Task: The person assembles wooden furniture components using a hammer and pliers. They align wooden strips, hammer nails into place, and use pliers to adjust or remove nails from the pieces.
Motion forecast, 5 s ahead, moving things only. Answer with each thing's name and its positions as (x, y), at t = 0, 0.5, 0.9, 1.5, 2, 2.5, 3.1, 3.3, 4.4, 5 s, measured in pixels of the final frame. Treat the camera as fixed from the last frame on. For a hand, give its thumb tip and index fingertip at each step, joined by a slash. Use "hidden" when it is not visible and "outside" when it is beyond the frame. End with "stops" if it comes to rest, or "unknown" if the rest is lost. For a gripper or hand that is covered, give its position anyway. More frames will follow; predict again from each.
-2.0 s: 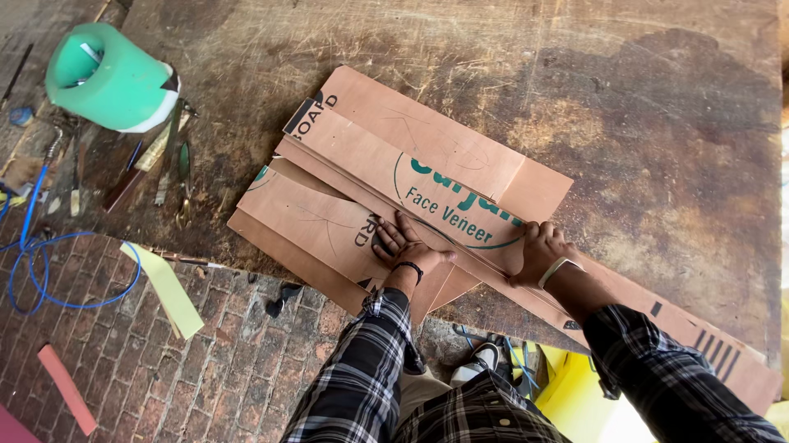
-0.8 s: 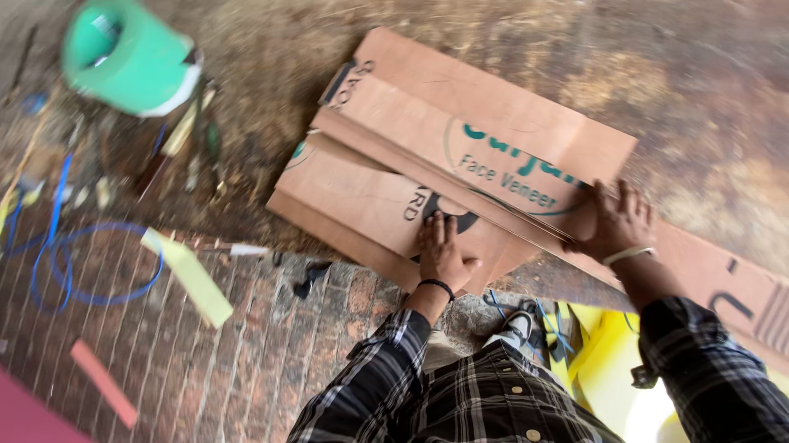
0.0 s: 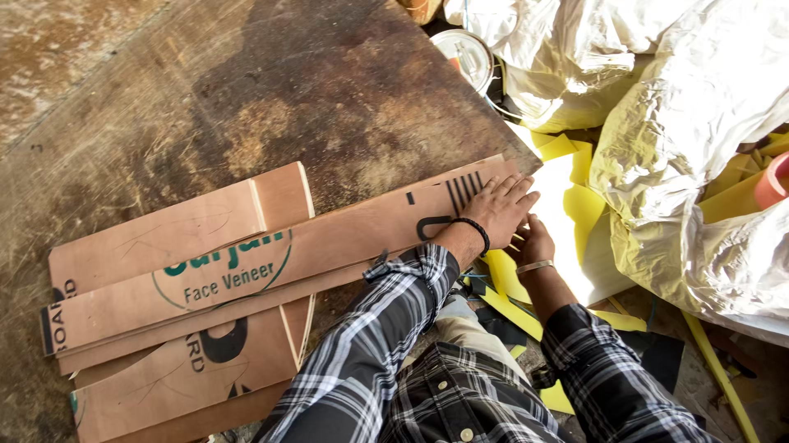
bundle of long plywood strips with green logo: (296, 252) (313, 250) (292, 227) (274, 271) (1, 411) (1, 411) (1, 411) (1, 411) hidden hidden
left hand: (514, 224)/(542, 186) (525, 214)/(524, 209) (597, 138)/(577, 138) (521, 191)/(508, 164) (247, 402)/(246, 394) outside outside outside outside outside
right hand: (534, 215)/(518, 216) (534, 206)/(514, 213) (543, 210)/(526, 225) (495, 245)/(493, 249) (321, 326)/(321, 321) outside outside outside outside outside

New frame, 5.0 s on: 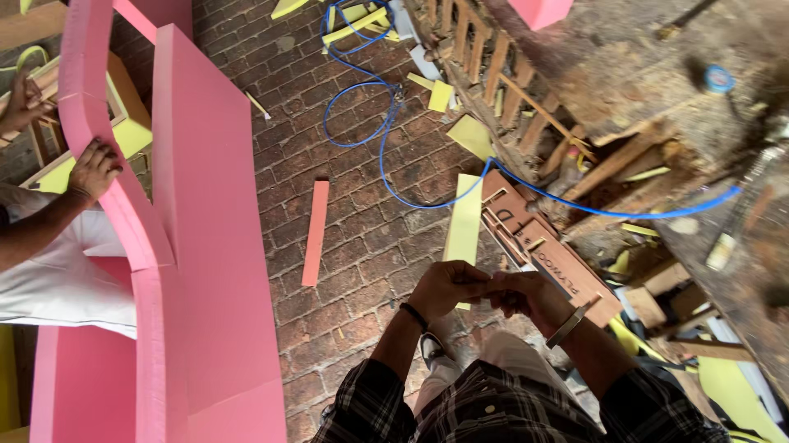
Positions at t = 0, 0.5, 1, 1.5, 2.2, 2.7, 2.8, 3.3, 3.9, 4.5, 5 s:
left hand: (483, 285)/(484, 281) (391, 116)/(381, 118) outside outside outside outside outside outside outside outside outside
right hand: (501, 273)/(489, 291) (396, 117)/(388, 127) outside outside outside outside outside outside outside outside outside

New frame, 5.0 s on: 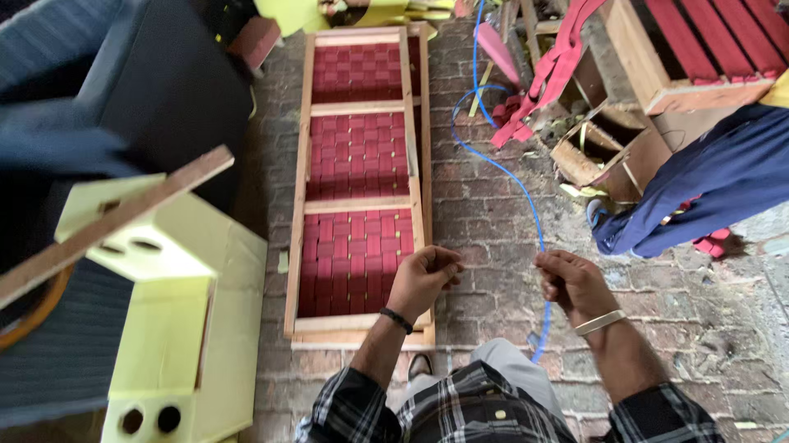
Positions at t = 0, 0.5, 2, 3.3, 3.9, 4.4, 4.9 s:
left hand: (451, 267)/(455, 262) (504, 114)/(505, 112) outside outside outside outside outside
right hand: (545, 259)/(542, 268) (726, 14)/(702, 24) outside outside outside outside outside

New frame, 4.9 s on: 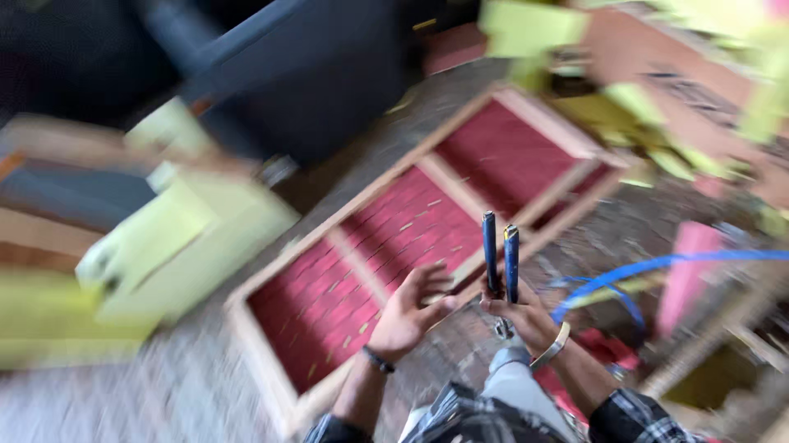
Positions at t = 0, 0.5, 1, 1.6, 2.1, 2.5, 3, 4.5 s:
pincer pliers with blue handles: (502, 277) outside outside outside outside outside outside outside
left hand: (456, 305)/(446, 270) outside outside outside outside outside outside outside
right hand: (486, 308)/(486, 294) outside outside outside outside outside outside outside

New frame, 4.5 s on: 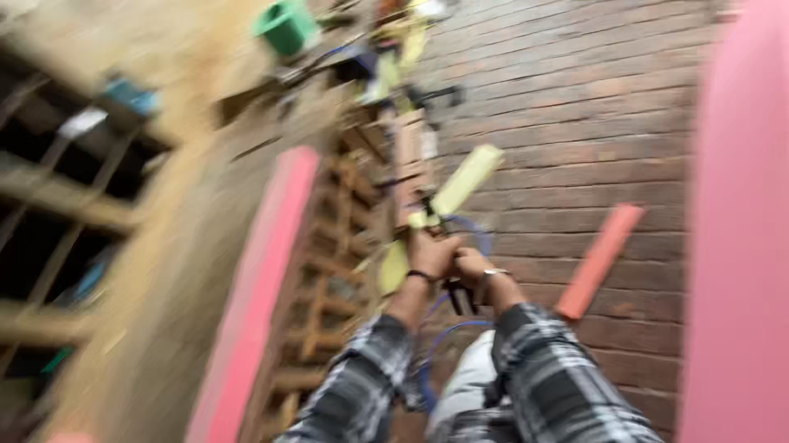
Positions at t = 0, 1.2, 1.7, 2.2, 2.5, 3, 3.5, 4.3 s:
pincer pliers with blue handles: (446, 256) outside outside outside outside stops
left hand: (447, 237)/(433, 238) outside outside outside outside outside outside outside
right hand: (431, 262)/(425, 262) outside outside outside outside outside outside outside

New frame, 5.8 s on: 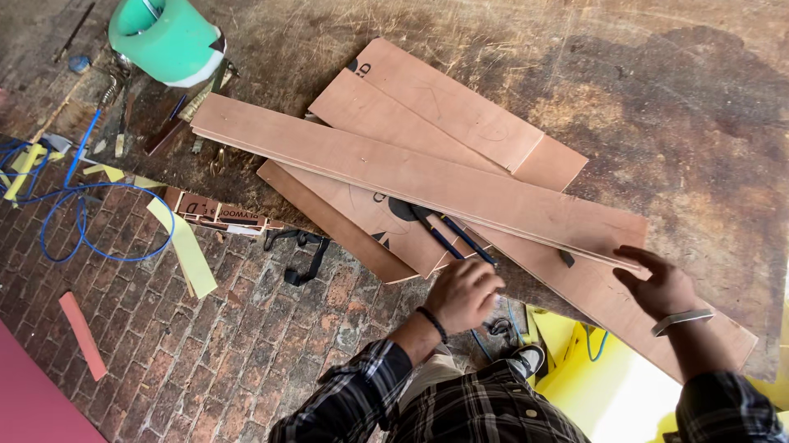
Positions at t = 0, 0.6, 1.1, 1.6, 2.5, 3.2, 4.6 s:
bundle of long plywood strips with green logo: (413, 176) (411, 182) (405, 176) (382, 163) (382, 149) (357, 122) (287, 97)
pincer pliers with blue handles: (450, 234) (437, 232) (445, 231) (422, 232) (402, 211) stops
left hand: (498, 292)/(499, 283) (383, 245)/(378, 229) (324, 196)/(320, 171) (307, 184)/(330, 132) (310, 170)/(320, 149) (199, 185)/(196, 175) (197, 177)/(213, 167)
right hand: (615, 272)/(617, 252) (451, 267)/(466, 230) (462, 266)/(467, 236) (430, 266)/(445, 239) (363, 177)/(368, 179) (324, 158)/(335, 140) (185, 188)/(187, 165)

